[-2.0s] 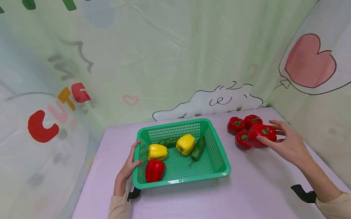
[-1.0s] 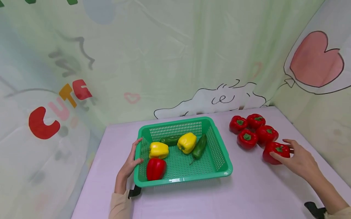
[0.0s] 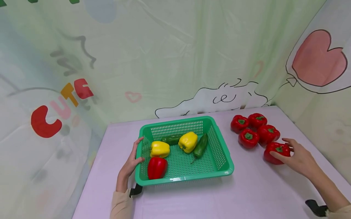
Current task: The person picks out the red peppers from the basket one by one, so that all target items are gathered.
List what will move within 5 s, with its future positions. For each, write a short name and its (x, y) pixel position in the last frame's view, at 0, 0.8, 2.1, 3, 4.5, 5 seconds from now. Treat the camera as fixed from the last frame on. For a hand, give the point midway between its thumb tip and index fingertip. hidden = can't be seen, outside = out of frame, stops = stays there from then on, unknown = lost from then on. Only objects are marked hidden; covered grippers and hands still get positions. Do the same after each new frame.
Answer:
red bell pepper: (157, 168) (157, 168) (157, 168) (157, 166) (176, 150) (182, 152)
right hand: (285, 146) (249, 136) (163, 159) (165, 165) (185, 147) (188, 149)

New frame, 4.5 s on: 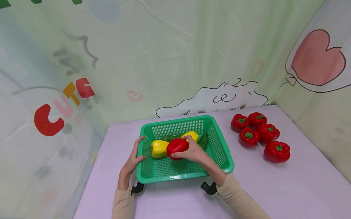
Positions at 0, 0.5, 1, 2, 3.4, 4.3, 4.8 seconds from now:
red bell pepper: (177, 149) (182, 150) (183, 152) (189, 159) (190, 157) (205, 145) (228, 137)
right hand: (186, 146) (189, 147) (191, 145) (196, 148) (200, 148) (213, 140) (237, 134)

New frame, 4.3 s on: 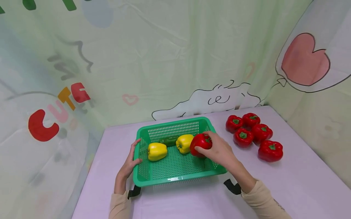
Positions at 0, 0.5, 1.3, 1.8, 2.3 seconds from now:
red bell pepper: (201, 145) (223, 137) (248, 150) (249, 153) (249, 152)
right hand: (209, 140) (231, 134) (255, 148) (254, 152) (254, 153)

